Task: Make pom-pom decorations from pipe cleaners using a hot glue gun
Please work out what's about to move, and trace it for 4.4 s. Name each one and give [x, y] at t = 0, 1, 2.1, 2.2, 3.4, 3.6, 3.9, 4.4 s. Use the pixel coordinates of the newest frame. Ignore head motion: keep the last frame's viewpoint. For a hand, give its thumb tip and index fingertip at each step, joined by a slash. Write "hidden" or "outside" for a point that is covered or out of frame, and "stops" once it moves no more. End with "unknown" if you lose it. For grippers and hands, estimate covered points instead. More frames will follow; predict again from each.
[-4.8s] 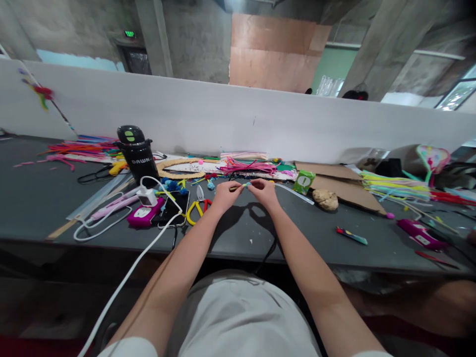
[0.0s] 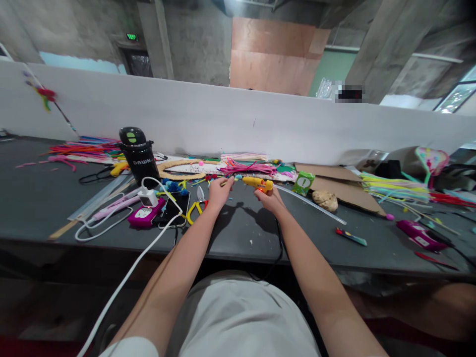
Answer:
small light blue pipe-cleaner piece: hidden hidden [225, 199] [225, 196] hidden hidden [238, 188] [240, 184]
right hand: [256, 192]/[257, 195] [260, 187]/[262, 190] [235, 203]/[233, 203] [230, 196]/[227, 196] [238, 194]/[237, 195] [239, 190]/[240, 195] [238, 188]/[239, 193] [240, 184]/[240, 189]

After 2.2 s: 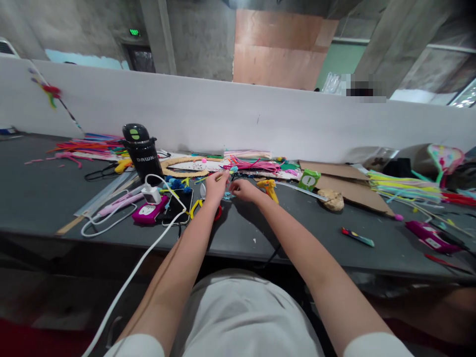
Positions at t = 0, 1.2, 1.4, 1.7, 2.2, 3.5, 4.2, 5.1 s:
light blue pipe-cleaner pom-pom on a stem: [234, 171] [236, 174] [241, 176] [244, 177] [247, 179] [246, 176] [249, 178] [250, 180]
small light blue pipe-cleaner piece: [228, 194] hidden hidden [242, 186] [244, 183] [247, 180] hidden hidden
left hand: [230, 171]/[231, 177] [232, 174]/[233, 181] [237, 176]/[237, 183] [240, 177]/[240, 184] [243, 179]/[242, 187] [242, 177]/[241, 185] [245, 180]/[243, 187] [246, 182]/[244, 188]
right hand: [234, 194]/[230, 194] [241, 192]/[240, 193] [243, 188]/[244, 193] [242, 186]/[243, 191] [244, 182]/[244, 187] [247, 182]/[246, 185] [253, 180]/[252, 183] [253, 182]/[252, 184]

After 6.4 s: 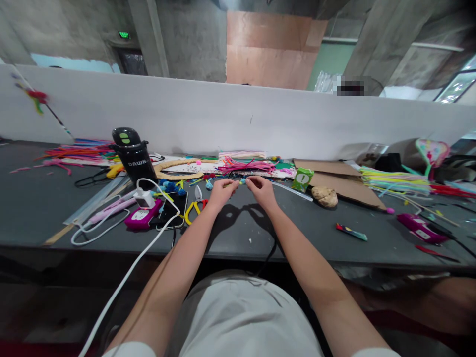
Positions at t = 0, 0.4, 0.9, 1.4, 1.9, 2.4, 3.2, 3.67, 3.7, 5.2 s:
light blue pipe-cleaner pom-pom on a stem: [242, 181] [242, 182] [242, 182] [242, 180] [242, 180] [243, 182] [243, 182] [243, 182] [243, 182] [233, 175]
left hand: [241, 182]/[238, 189] [240, 181]/[238, 189] [239, 181]/[237, 189] [238, 180]/[236, 188] [239, 180]/[236, 188] [240, 181]/[238, 189] [240, 181]/[238, 189] [240, 181]/[238, 189] [240, 181]/[238, 189] [227, 175]/[229, 184]
right hand: [247, 180]/[245, 181] [247, 181]/[245, 182] [246, 182]/[245, 183] [250, 179]/[248, 180] [249, 178]/[249, 181] [245, 182]/[245, 181] [247, 181]/[245, 182] [246, 182]/[245, 182] [246, 182]/[245, 182] [253, 188]/[254, 193]

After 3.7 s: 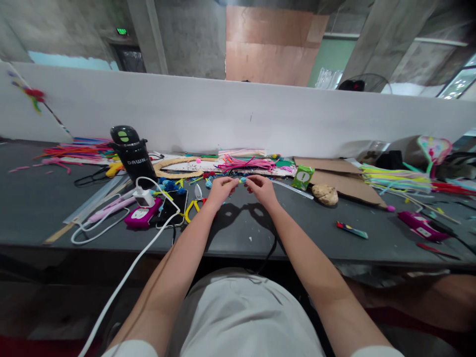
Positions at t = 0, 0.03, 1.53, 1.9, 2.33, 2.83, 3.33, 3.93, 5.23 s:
light blue pipe-cleaner pom-pom on a stem: [243, 180] [243, 180] [233, 173] [234, 175] [235, 175] [234, 175] [235, 175] [236, 175] [229, 170]
left hand: [240, 179]/[238, 187] [240, 179]/[238, 187] [227, 173]/[229, 182] [229, 174]/[230, 183] [230, 174]/[231, 183] [230, 174]/[231, 182] [230, 174]/[231, 183] [230, 174]/[231, 183] [224, 170]/[226, 178]
right hand: [246, 181]/[245, 181] [246, 180]/[245, 180] [253, 186]/[254, 191] [252, 188]/[253, 193] [252, 189]/[252, 192] [252, 189]/[254, 193] [253, 189]/[254, 193] [256, 186]/[257, 191] [232, 198]/[230, 197]

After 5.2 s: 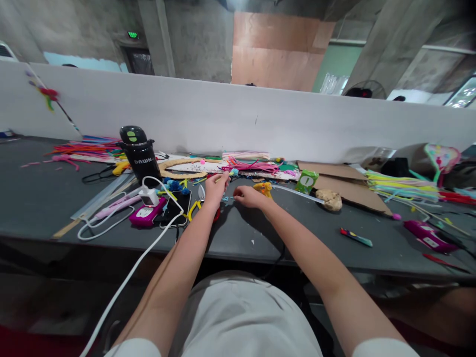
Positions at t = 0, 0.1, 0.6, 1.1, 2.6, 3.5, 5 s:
light blue pipe-cleaner pom-pom on a stem: [234, 173] [235, 173] [236, 174] [243, 177] [248, 178] stops
small light blue pipe-cleaner piece: [229, 199] [230, 198] [234, 192] [240, 185] [245, 181] hidden hidden
left hand: [229, 172]/[231, 180] [229, 172]/[231, 180] [232, 174]/[233, 182] [238, 177]/[238, 186] [243, 179]/[240, 190] stops
right hand: [236, 200]/[234, 200] [233, 199]/[232, 198] [238, 195]/[236, 192] [241, 185]/[242, 187] [244, 186]/[244, 188] [252, 180]/[250, 183] [254, 180]/[252, 179]

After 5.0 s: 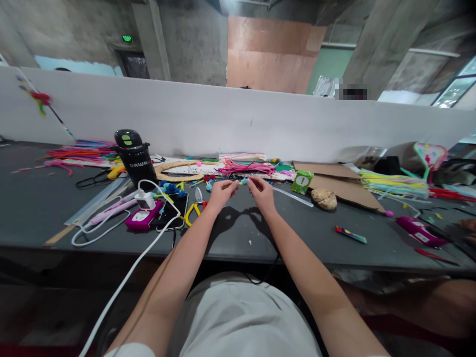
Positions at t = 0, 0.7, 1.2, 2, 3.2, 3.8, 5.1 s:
light blue pipe-cleaner pom-pom on a stem: [244, 181] [244, 182] [245, 183] [234, 173] [232, 169] [232, 176] [234, 178]
left hand: [240, 181]/[237, 190] [241, 182]/[239, 190] [241, 184]/[240, 191] [230, 177]/[231, 182] [231, 176]/[230, 183] [230, 177]/[230, 186] [233, 179]/[231, 189]
right hand: [249, 180]/[247, 179] [250, 180]/[247, 180] [249, 181]/[248, 182] [243, 197]/[252, 205] [255, 190]/[258, 193] [249, 187]/[251, 193] [249, 189]/[251, 195]

